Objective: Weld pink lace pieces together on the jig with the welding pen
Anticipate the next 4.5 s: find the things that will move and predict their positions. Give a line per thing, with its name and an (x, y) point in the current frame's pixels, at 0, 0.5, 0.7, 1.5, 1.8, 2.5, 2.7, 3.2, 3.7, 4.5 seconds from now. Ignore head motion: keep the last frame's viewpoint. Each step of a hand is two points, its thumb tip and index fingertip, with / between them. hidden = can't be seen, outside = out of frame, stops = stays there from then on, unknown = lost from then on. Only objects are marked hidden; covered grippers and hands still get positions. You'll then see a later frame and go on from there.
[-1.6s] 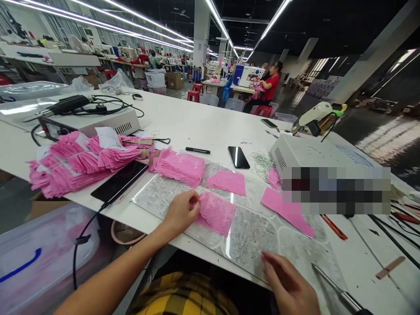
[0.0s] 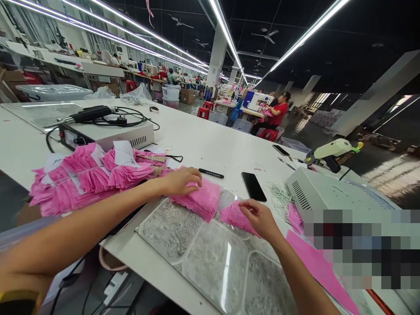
pink lace piece: (236, 215) (243, 216) (243, 215) (233, 244) (222, 258) stops
pink lace piece: hidden hidden hidden (247, 218) (247, 218) (242, 214) (242, 214) (249, 221) (260, 212) (297, 304)
left hand: (198, 190)/(201, 191) (234, 209)/(236, 215) (229, 210)/(238, 217) (209, 243)/(210, 253) (204, 236)/(205, 244) (224, 213)/(223, 217) (228, 210)/(227, 215) (239, 221)/(241, 221) (264, 227)/(247, 214) (278, 274)/(279, 278)
right hand: (240, 208)/(237, 208) (258, 226)/(252, 221) (257, 227)/(253, 221) (254, 266)/(243, 261) (249, 248)/(241, 247) (244, 222)/(240, 226) (241, 220)/(239, 220) (249, 209)/(246, 209) (269, 203)/(270, 203) outside

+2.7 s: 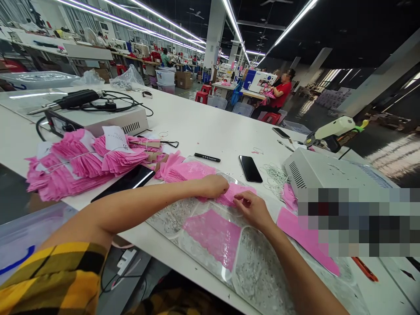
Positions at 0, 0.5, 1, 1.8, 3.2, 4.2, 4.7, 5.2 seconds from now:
pink lace piece: (235, 193) (241, 199) (252, 191) (282, 266) (271, 272) (271, 272) hidden hidden
pink mesh lining piece: hidden hidden hidden hidden (286, 254) (281, 265) (281, 265) (289, 278)
pink mesh lining piece: hidden hidden hidden hidden (338, 282) (311, 284) (310, 283) (313, 302)
left hand: (222, 191)/(221, 196) (232, 200)/(234, 201) (256, 205)/(240, 194) (266, 244)/(267, 247) (280, 244)/(278, 247) (260, 255)/(261, 262) (268, 269)/(267, 263) (278, 265)/(275, 269)
right hand: (234, 199)/(232, 199) (241, 189)/(239, 189) (261, 181)/(262, 182) (316, 280)/(313, 281) (310, 278)/(301, 270) (294, 301)/(289, 301) (296, 293)/(294, 299) (311, 288)/(302, 276)

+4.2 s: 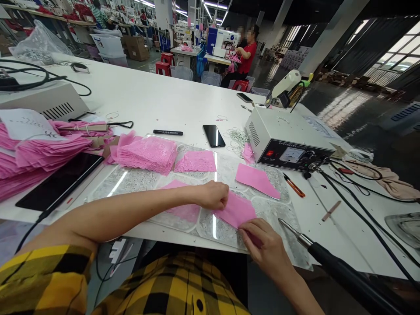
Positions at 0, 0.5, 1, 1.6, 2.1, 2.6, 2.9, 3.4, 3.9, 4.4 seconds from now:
pink mesh lining piece: (236, 209) (237, 209) (242, 216) (246, 209) (196, 197) (191, 178) (179, 197) (183, 201) (178, 192) (178, 192)
pink mesh lining piece: (236, 211) (236, 210) (234, 222) (225, 231) (225, 231) (225, 231) (225, 231) (222, 208) (239, 214) (239, 213)
left hand: (219, 206)/(219, 211) (225, 215)/(224, 211) (233, 209)/(231, 213) (238, 215)/(246, 197) (188, 182)/(191, 184) (180, 166)/(186, 161) (158, 191)/(166, 184) (169, 197)/(177, 194) (226, 191)/(228, 194) (225, 190)/(227, 195)
right hand: (242, 230)/(239, 231) (244, 224)/(243, 228) (254, 217)/(249, 211) (248, 201)/(241, 196) (195, 208)/(202, 205) (202, 182)/(199, 184) (191, 204)/(184, 207) (235, 209)/(230, 205) (257, 210)/(253, 210) (255, 206)/(252, 209)

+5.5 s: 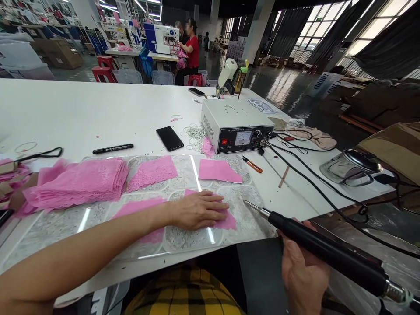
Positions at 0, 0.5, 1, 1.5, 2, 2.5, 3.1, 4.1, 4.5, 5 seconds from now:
black welding pen: (331, 251) (330, 237) (322, 242) (317, 239) (314, 239) (306, 242) (210, 235) (176, 236) (147, 247) (145, 245)
left hand: (215, 224)/(226, 220) (216, 226)/(229, 222) (217, 228)/(229, 223) (217, 229)/(229, 223) (217, 229)/(228, 222) (209, 219)/(220, 214) (170, 215)/(189, 216) (139, 234)/(155, 225) (132, 255)/(149, 244) (143, 254)/(159, 237)
right hand: (286, 235)/(299, 226) (313, 222)/(311, 213) (307, 231)/(305, 225) (302, 228)/(300, 222) (295, 228)/(298, 225) (305, 238)/(305, 228) (223, 224)/(223, 216) (206, 223)/(207, 216) (187, 234)/(186, 226) (185, 232)/(184, 224)

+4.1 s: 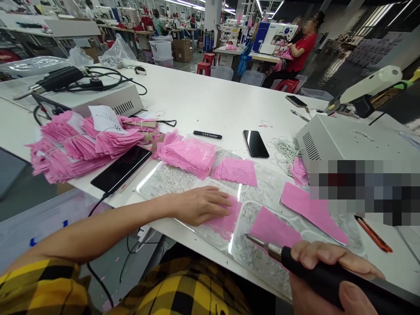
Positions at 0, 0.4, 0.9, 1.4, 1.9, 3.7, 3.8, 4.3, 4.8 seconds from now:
black welding pen: (351, 287) (323, 278) (319, 276) (321, 275) (318, 273) hidden hidden hidden (253, 222)
left hand: (221, 217)/(231, 217) (209, 229)/(222, 230) (216, 234)/(230, 230) (214, 239)/(228, 236) (213, 241)/(228, 237) (208, 192)/(208, 193) (209, 191)/(208, 193) (212, 189)/(213, 191) (171, 194)/(187, 197)
right hand: (344, 279)/(343, 269) (313, 271)/(309, 260) (312, 268)/(305, 255) (318, 273)/(311, 256) (311, 267)/(306, 252) unknown

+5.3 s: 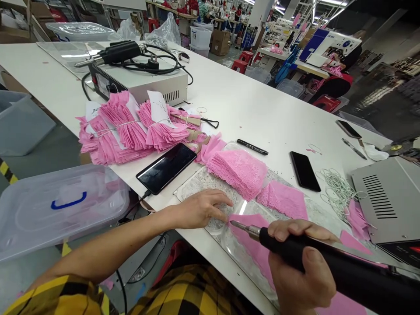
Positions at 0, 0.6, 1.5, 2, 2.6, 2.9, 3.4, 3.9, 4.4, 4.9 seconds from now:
black welding pen: (341, 270) (337, 260) outside outside outside outside outside outside (404, 269) (389, 262)
left hand: (210, 209)/(228, 224) (212, 210)/(228, 224) (245, 227)/(261, 236) (280, 261)/(287, 249) (275, 262)/(283, 249) (266, 248)/(272, 240) (249, 241)/(258, 233) (242, 238)/(251, 231) (233, 236)/(243, 231) (233, 236)/(241, 230)
right hand: (305, 245)/(309, 236) (300, 240)/(306, 236) outside outside outside outside (387, 266)/(398, 268) (356, 243)/(364, 244) (343, 229)/(349, 230) (333, 225)/(343, 228)

